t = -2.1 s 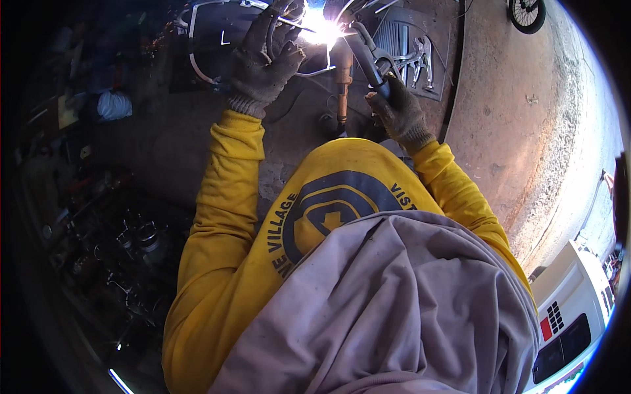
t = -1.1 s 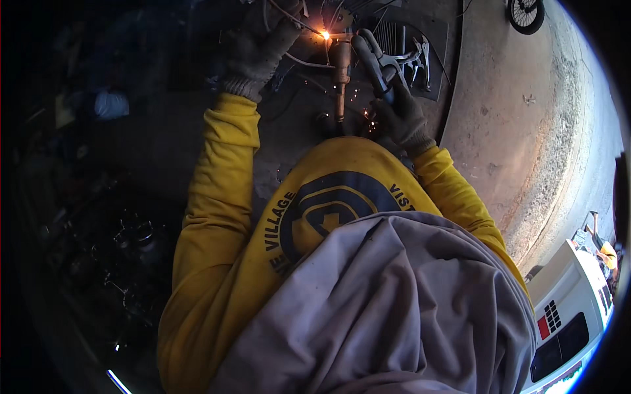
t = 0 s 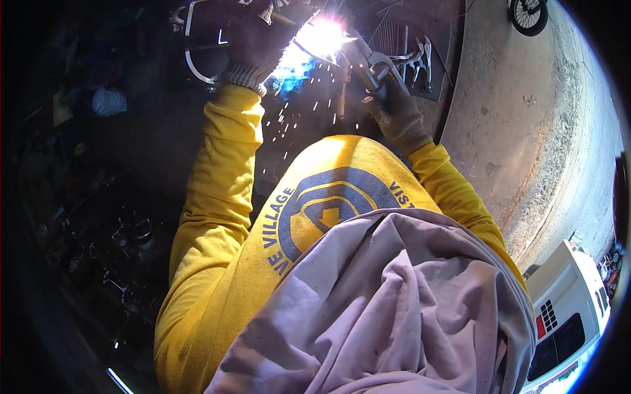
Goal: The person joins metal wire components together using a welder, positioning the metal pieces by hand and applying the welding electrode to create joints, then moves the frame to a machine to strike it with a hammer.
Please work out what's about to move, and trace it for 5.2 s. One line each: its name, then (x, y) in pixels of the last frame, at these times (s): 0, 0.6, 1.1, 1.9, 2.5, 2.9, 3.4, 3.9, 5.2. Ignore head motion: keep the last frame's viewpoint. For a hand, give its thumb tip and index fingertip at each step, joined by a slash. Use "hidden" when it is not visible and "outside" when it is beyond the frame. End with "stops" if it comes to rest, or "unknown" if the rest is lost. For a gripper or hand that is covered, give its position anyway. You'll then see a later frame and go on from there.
curved metal wire frame: (294, 25) (297, 29) (297, 29) (298, 29) (292, 20) (298, 15) (286, 18) (283, 21) (276, 21)
welding electrode holder: (366, 63) (373, 61) (366, 64) (376, 56) (386, 64) (377, 64) (368, 65) (373, 66) (374, 66)
left hand: (245, 9)/outside (239, 13)/outside (240, 11)/outside (231, 15)/outside (236, 14)/outside (263, 26)/outside (218, 33)/outside (270, 24)/outside (281, 36)/(264, 4)
right hand: (367, 100)/(375, 76) (378, 100)/(385, 69) (368, 102)/(378, 74) (376, 95)/(382, 73) (384, 104)/(395, 83) (380, 104)/(389, 79) (370, 104)/(382, 78) stops

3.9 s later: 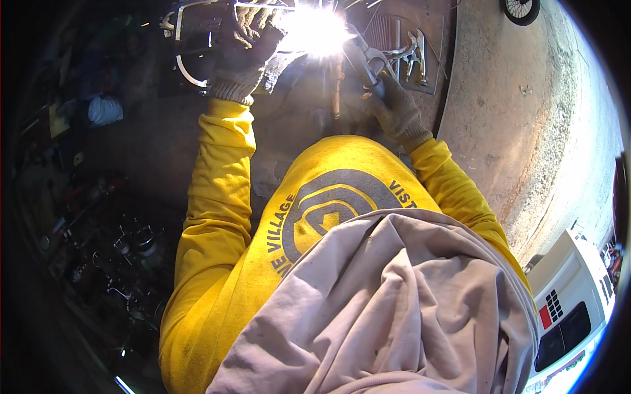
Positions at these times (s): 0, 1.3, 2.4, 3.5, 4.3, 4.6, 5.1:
curved metal wire frame: (271, 20) (264, 20) (252, 23) (252, 17) stops
left hand: (258, 23)/outside (270, 35)/(251, 4) (253, 51)/(251, 23) (255, 40)/(244, 15) stops
right hand: (364, 97)/(374, 75) (368, 97)/(377, 72) (359, 100)/(361, 83) (366, 94)/(372, 71) (362, 91)/(368, 72) (361, 91)/(369, 71) (368, 88)/(374, 66)

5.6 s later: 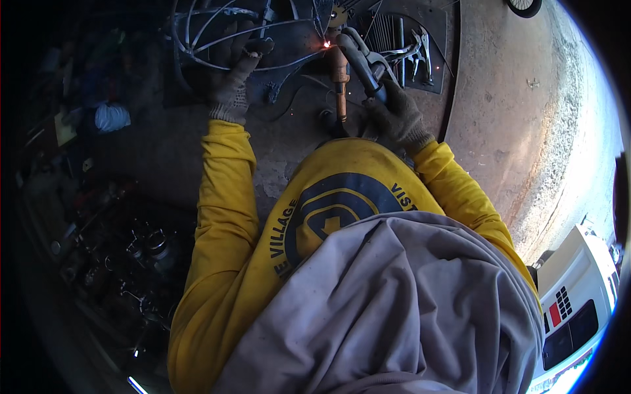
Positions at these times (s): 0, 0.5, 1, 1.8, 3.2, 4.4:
curved metal wire frame: (246, 32) (245, 32) (246, 32) (240, 31) (257, 34) (272, 78)
welding electrode holder: (362, 66) (363, 67) (368, 58) (392, 51) (403, 58) (355, 51)
left hand: (253, 57)/(235, 28) (244, 60)/(239, 39) (247, 59)/(242, 42) (250, 57)/(242, 52) (212, 63)/(214, 19) (242, 123)/(225, 82)
right hand: (367, 103)/(377, 79) (362, 105)/(365, 82) (371, 99)/(375, 79) (387, 89)/(391, 81) (402, 97)/(408, 79) (363, 92)/(369, 69)

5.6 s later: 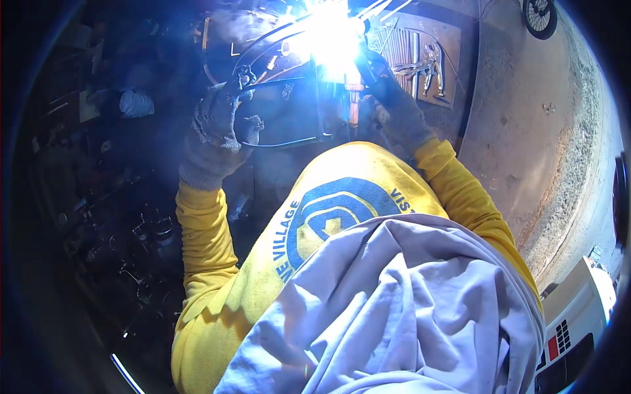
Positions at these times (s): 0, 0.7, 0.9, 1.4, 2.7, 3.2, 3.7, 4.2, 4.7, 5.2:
curved metal wire frame: (281, 84) (276, 70) (274, 61) (263, 54) (253, 66) (328, 29) (313, 45) (287, 86) (316, 87) (372, 73)
welding electrode holder: (367, 65) (395, 55) (394, 58) outside hidden hidden hidden hidden hidden hidden
left hand: (250, 114)/(239, 78) (253, 105)/(235, 70) (254, 101)/(229, 63) (255, 96)/(224, 61) (242, 119)/(226, 85) (265, 73)/(314, 55) (261, 86)/(321, 83) (266, 105)/(308, 126) (279, 111)/(338, 121) (334, 96)/(395, 105)
right hand: (365, 97)/(362, 66) (387, 94)/(399, 76) (392, 96)/(405, 78) outside (460, 65)/(462, 62) (447, 113)/(446, 115) (431, 132)/(432, 134) (429, 164)/(432, 167) (432, 179)/(438, 181) (458, 171)/(461, 173)

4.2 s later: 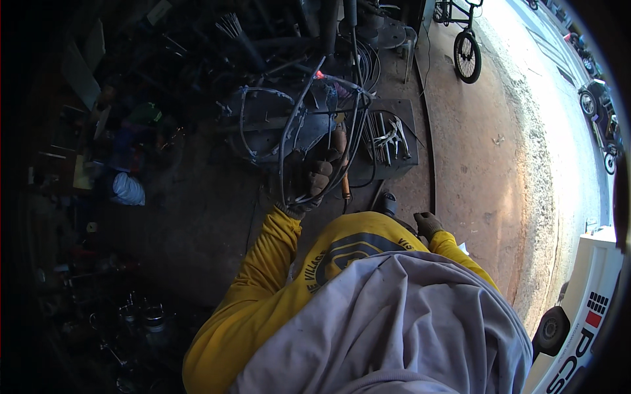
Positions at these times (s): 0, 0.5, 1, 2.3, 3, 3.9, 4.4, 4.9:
curved metal wire frame: (317, 133) (332, 138) (365, 127) (281, 171) (285, 201) (309, 160) (386, 132) (458, 106)
ball-peen hammer: hidden hidden hidden hidden hidden (360, 78) (485, 229) (499, 189)
left hand: (300, 149)/(332, 159) (307, 156)/(348, 163) (344, 145)/(383, 146) (271, 200)/(259, 189) (299, 223)/(268, 219) (294, 200)/(270, 183) (373, 155)/(353, 130) (461, 118)/(442, 103)
right hand: (414, 213)/(417, 218) (420, 225)/(425, 228) (440, 213)/(442, 216) (404, 144)/(404, 144) (283, 73)/(275, 65) (361, 96)/(364, 90) (477, 236)/(480, 239) (498, 197)/(498, 203)

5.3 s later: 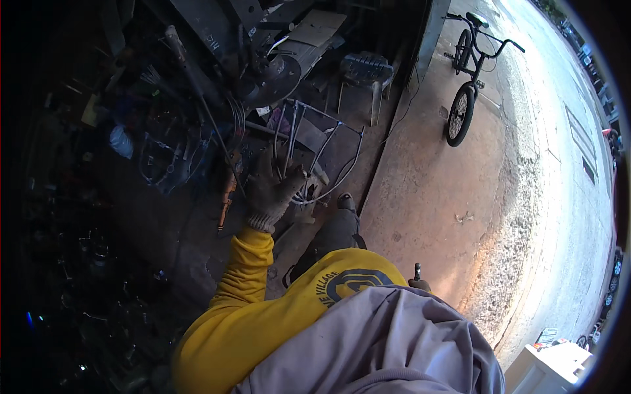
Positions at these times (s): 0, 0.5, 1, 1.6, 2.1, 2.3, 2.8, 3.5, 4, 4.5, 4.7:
curved metal wire frame: (314, 150) (279, 28) (253, 34) outside outside outside outside outside outside outside outside
ball-peen hammer: (417, 273) (427, 183) (400, 116) (353, 17) outside outside outside outside outside outside outside
left hand: (308, 171)/(286, 149) (270, 43)/(250, 31) (245, 48)/(224, 42) outside outside outside outside outside outside outside outside
right hand: (409, 280)/(413, 286) (422, 188)/(426, 197) (399, 123)/(405, 128) (354, 24)/(355, 23) outside outside outside outside outside outside outside

